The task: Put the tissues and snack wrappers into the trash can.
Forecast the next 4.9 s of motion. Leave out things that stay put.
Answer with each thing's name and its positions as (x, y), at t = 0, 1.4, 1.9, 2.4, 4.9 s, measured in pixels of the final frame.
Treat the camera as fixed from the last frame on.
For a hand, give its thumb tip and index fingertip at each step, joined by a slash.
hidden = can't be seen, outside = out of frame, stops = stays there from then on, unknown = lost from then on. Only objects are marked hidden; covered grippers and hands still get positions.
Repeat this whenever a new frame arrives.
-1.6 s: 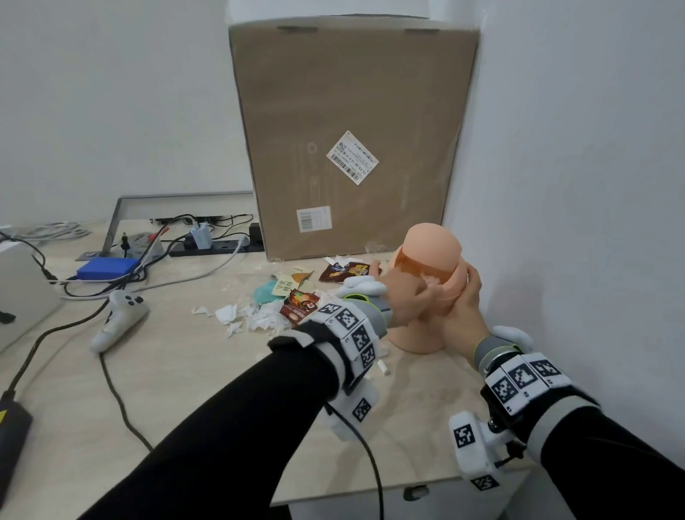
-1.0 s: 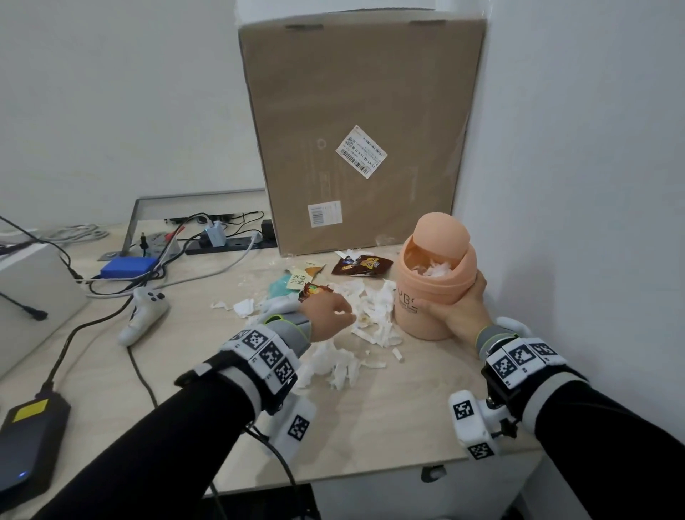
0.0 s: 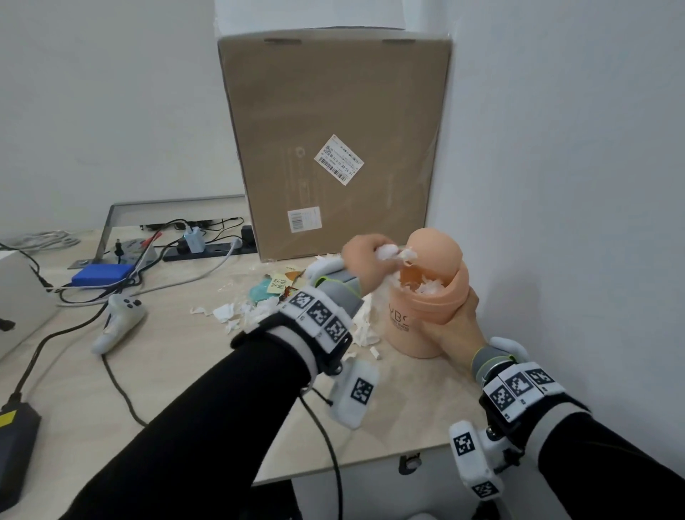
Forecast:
bunch of white tissue strips: (365, 325) (365, 325) (365, 325) (365, 325) (392, 243)
left hand: (402, 262)/(397, 253) (432, 282)/(407, 304) (335, 352)/(316, 329) (363, 375)/(358, 330) (426, 281)/(419, 292)

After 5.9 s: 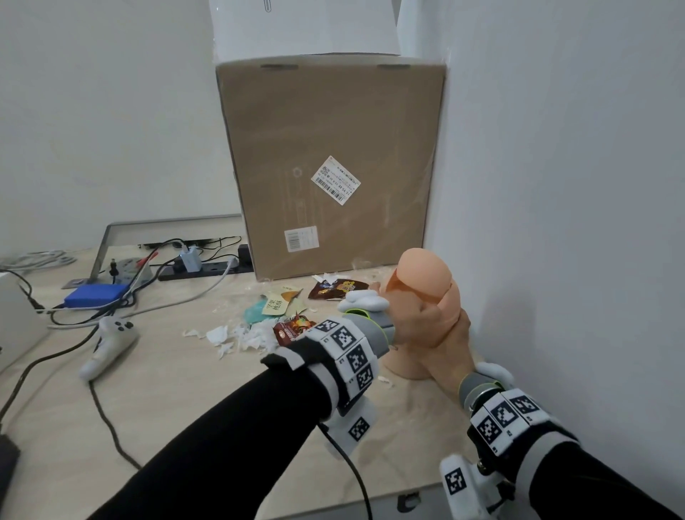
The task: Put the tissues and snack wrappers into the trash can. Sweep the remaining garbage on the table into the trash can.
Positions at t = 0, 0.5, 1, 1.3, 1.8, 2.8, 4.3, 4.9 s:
peach swing-lid trash can: (421, 316) (419, 317) (416, 305) (346, 298) (260, 313) (161, 302) (114, 269) (147, 258)
pile of shredded white tissue: (253, 337) (253, 337) (253, 337) (253, 337) (253, 337) (253, 337) (196, 330) (230, 329)
left hand: (437, 305)/(418, 327) (425, 297)/(398, 323) (397, 309)/(376, 266) (341, 342)/(314, 262) (258, 351)/(225, 270) (179, 324)/(116, 284) (133, 283)/(71, 258) (163, 271)/(107, 246)
right hand: (395, 338)/(451, 302) (396, 341)/(450, 303) (388, 328)/(448, 287) (345, 335)/(373, 273) (272, 337)/(290, 289) (380, 335)/(377, 347) (209, 347)/(208, 330) (215, 332)/(225, 333)

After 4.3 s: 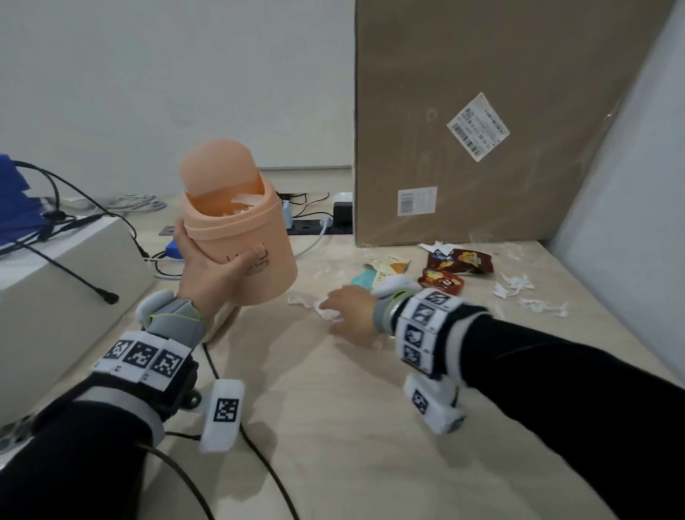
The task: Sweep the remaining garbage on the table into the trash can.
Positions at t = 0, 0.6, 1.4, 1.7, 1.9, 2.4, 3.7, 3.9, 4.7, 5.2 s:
peach swing-lid trash can: (237, 228) (266, 216) (290, 229) (293, 228) (294, 231) (292, 240) (310, 226) (306, 231) (258, 268) (236, 252)
dark brown snack wrapper: (460, 261) (460, 261) (460, 261) (451, 267) (456, 275) (454, 295) (454, 295) (456, 303) (480, 316) (480, 316)
cream snack wrapper: (389, 269) (389, 269) (389, 269) (389, 269) (417, 279) (408, 309) stops
pile of shredded white tissue: (327, 311) (385, 329) (422, 369) (422, 369) (422, 369) (422, 369) (422, 369) (422, 369) (422, 369) (443, 388)
left hand: (260, 248)/(190, 212) (287, 235)/(222, 199) (311, 246)/(246, 207) (315, 247)/(249, 206) (317, 250)/(252, 209) (315, 261)/(249, 219) (326, 248)/(269, 210) (329, 252)/(263, 212) (288, 293)/(206, 245) (266, 277)/(181, 235)
right hand: (328, 326)/(321, 303) (339, 311)/(343, 311) (393, 283)/(391, 280) (424, 258)/(434, 249) (416, 269)/(426, 268) (486, 261)/(483, 257) (430, 270)/(428, 263) (445, 282)/(433, 283) (487, 320)/(487, 324) (306, 361)/(305, 331)

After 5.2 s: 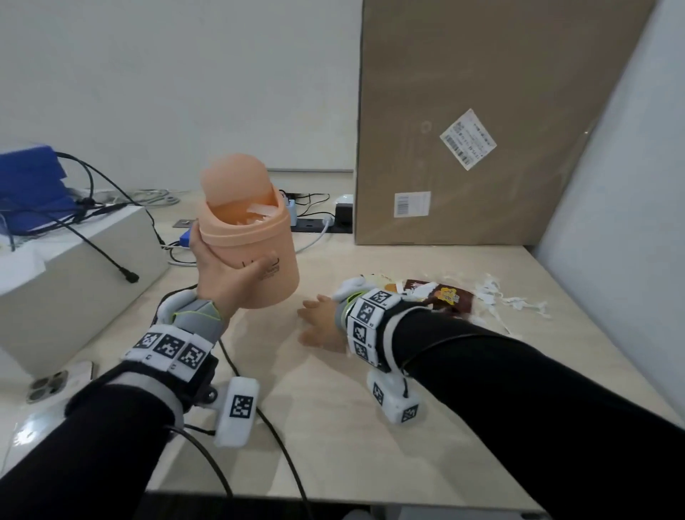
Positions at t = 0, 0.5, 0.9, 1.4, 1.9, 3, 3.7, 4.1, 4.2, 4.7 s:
peach swing-lid trash can: (248, 236) (291, 260) (320, 276) (326, 288) stops
teal plastic wrapper: (392, 328) (392, 328) (392, 328) (429, 338) (431, 339) (337, 233) (319, 241) (239, 336) stops
red snack wrapper: hidden hidden hidden (467, 319) (450, 317) (361, 229) (369, 239) (372, 230) (372, 226) hidden
pile of shredded white tissue: (423, 364) (442, 381) (442, 369) (444, 375) (432, 356) (341, 276) (316, 278) (311, 266) (321, 271) hidden
left hand: (274, 257)/(202, 219) (315, 278)/(245, 240) (345, 298)/(268, 256) (356, 313)/(284, 267) (359, 315)/(287, 271) stops
right hand: (304, 337)/(304, 313) (390, 351)/(389, 338) (432, 341)/(433, 312) (416, 358)/(450, 322) (460, 351)/(460, 332) (351, 255)/(350, 253) (327, 272)/(339, 286) (333, 262)/(340, 270) (337, 265)/(342, 267) (326, 266)/(336, 264)

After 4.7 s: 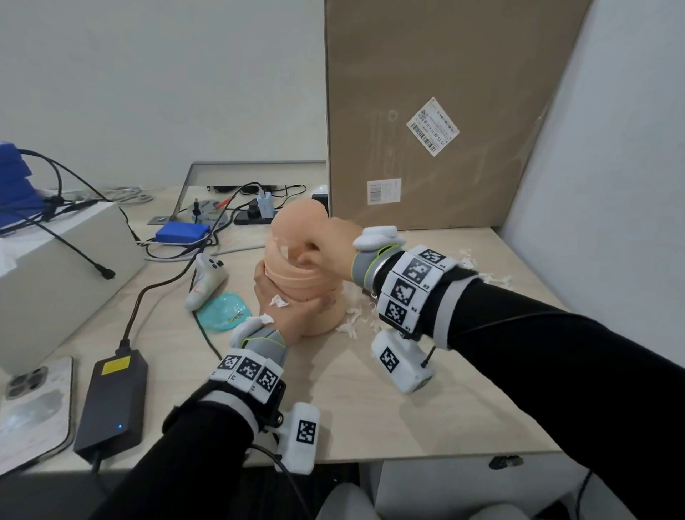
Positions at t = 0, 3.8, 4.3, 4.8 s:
peach swing-lid trash can: (304, 272) (325, 232) (228, 201) (252, 218)
teal plastic wrapper: (224, 312) (224, 312) (224, 312) (323, 299)
left hand: (329, 296)/(264, 257) (351, 260)/(291, 214) (255, 224)/(188, 185) (275, 241)/(213, 203)
right hand: (299, 249)/(309, 247) (369, 283)/(363, 284) (264, 332)/(249, 307) (335, 323)/(345, 323)

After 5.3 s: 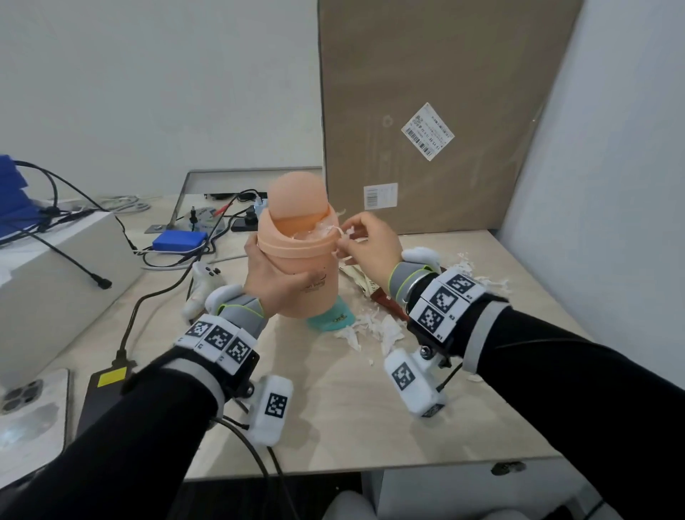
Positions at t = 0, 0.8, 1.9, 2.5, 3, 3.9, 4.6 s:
peach swing-lid trash can: (299, 249) (317, 262) (293, 268) (297, 269) (303, 270) stops
teal plastic wrapper: (332, 316) (332, 316) (332, 316) (332, 316) (332, 316) (357, 329) (359, 292)
red snack wrapper: (390, 305) (390, 305) (390, 305) (390, 305) (385, 310) (371, 325) (372, 281)
clear plastic wrapper: (326, 229) hidden (317, 257) stops
left hand: (319, 270)/(264, 232) (338, 290)/(289, 237) (316, 287)/(252, 249) (322, 292)/(259, 253) (326, 292)/(265, 254) stops
right hand: (336, 239)/(342, 229) (312, 226)/(340, 268) (382, 309)/(380, 309) (363, 322)/(404, 288) (392, 315)/(390, 305) (380, 329)/(371, 310) (401, 297)/(390, 288)

